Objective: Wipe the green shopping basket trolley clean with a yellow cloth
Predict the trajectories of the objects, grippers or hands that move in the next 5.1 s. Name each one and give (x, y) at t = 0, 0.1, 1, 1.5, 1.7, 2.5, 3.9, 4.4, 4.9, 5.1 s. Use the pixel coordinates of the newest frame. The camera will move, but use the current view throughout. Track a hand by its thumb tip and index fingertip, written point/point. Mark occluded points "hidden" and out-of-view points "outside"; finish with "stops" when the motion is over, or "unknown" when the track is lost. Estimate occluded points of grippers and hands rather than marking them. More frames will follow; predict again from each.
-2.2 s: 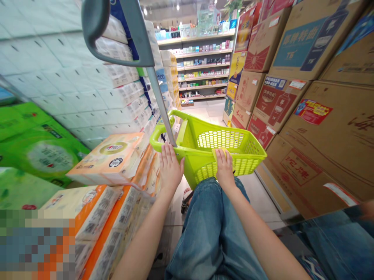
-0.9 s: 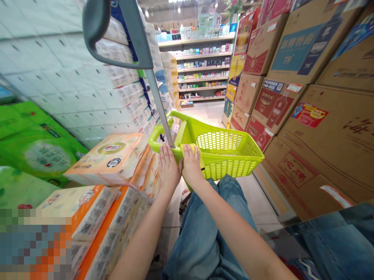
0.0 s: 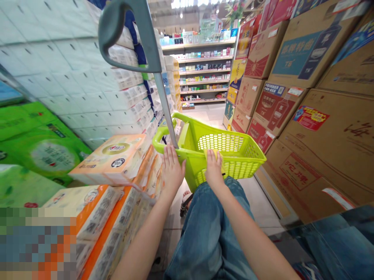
yellow cloth: (214, 156) (198, 152) (217, 155) (203, 152) (223, 156) (202, 151) (236, 157) (259, 158) (233, 157) (236, 157)
left hand: (185, 160)/(172, 146) (184, 160)/(172, 146) (186, 160)/(173, 146) (185, 160)/(173, 146) (185, 160)/(173, 146) (185, 160)/(173, 146) (221, 168)/(223, 154) stops
right hand: (210, 168)/(207, 150) (196, 166)/(192, 147) (214, 169)/(210, 150) (205, 166)/(197, 149) (224, 169)/(217, 152) (203, 165)/(195, 149) (234, 169)/(229, 154) (261, 169)/(256, 155) (230, 168)/(226, 153) (239, 169)/(232, 154)

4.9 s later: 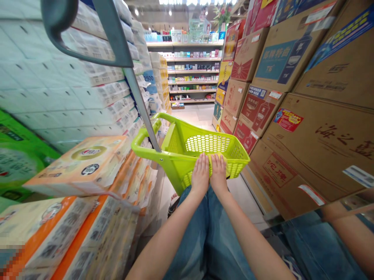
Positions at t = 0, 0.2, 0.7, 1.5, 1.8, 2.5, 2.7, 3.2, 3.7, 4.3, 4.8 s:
yellow cloth: (218, 159) (221, 159) (236, 159) (244, 159) (218, 158) (242, 159) (224, 158) (239, 159) (220, 159) (244, 160) (220, 159)
right hand: (216, 170)/(211, 155) (224, 171)/(217, 156) (233, 169)/(230, 155) (245, 169)/(242, 156) (217, 170)/(212, 156) (243, 169)/(240, 156) (221, 170)/(216, 156) (240, 169)/(235, 156) (217, 170)/(213, 155) (247, 170)/(243, 157) (218, 170)/(212, 157)

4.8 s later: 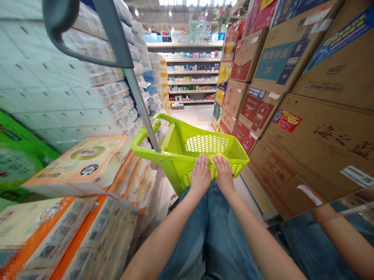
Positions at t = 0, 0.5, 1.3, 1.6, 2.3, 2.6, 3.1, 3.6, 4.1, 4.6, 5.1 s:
yellow cloth: (220, 159) (243, 160) (244, 160) (221, 158) (244, 159) (217, 159) (245, 160) (220, 159) (244, 159) (219, 159) (244, 160)
right hand: (217, 170)/(212, 157) (243, 170)/(240, 156) (245, 170)/(242, 157) (220, 171)/(215, 156) (245, 170)/(242, 156) (216, 170)/(210, 155) (249, 172)/(243, 157) (218, 171)/(211, 156) (247, 171)/(243, 157) (219, 172)/(212, 157) (243, 172)/(242, 155)

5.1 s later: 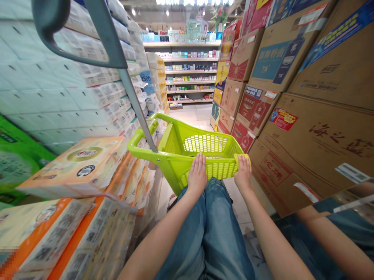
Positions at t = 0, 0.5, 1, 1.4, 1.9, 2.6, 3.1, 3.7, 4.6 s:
yellow cloth: (242, 159) (219, 158) (235, 159) (219, 159) (240, 159) (239, 158) (215, 160) (243, 159) (242, 159)
right hand: (240, 171)/(239, 154) (220, 172)/(212, 157) (234, 172)/(230, 156) (221, 172)/(213, 157) (237, 170)/(236, 154) (241, 171)/(236, 155) (214, 171)/(209, 156) (243, 172)/(242, 155) (243, 171)/(240, 155)

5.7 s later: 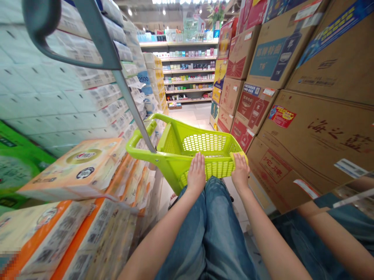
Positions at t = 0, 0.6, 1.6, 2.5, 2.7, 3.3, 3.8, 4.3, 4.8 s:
yellow cloth: (238, 157) (231, 157) (234, 157) (224, 157) (240, 158) (213, 158) (239, 157) (212, 157) (235, 157)
right hand: (237, 169)/(234, 154) (234, 169)/(226, 155) (238, 170)/(231, 155) (227, 170)/(219, 156) (242, 170)/(236, 154) (213, 170)/(206, 155) (239, 170)/(235, 154) (211, 169)/(206, 154) (237, 168)/(231, 155)

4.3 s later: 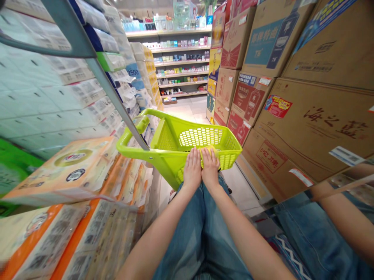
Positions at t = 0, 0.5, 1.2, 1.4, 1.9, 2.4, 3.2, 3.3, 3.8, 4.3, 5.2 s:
yellow cloth: (209, 152) (232, 150) (209, 153) (210, 152) (227, 149) (232, 150) (230, 150) (235, 150) (227, 150) (210, 151) (232, 151)
right hand: (207, 164)/(202, 149) (234, 162)/(228, 148) (210, 167)/(204, 150) (210, 164)/(202, 150) (229, 162)/(223, 148) (231, 164)/(227, 146) (232, 162)/(227, 146) (237, 161)/(232, 146) (225, 163)/(221, 146) (212, 165)/(204, 150) (230, 164)/(227, 146)

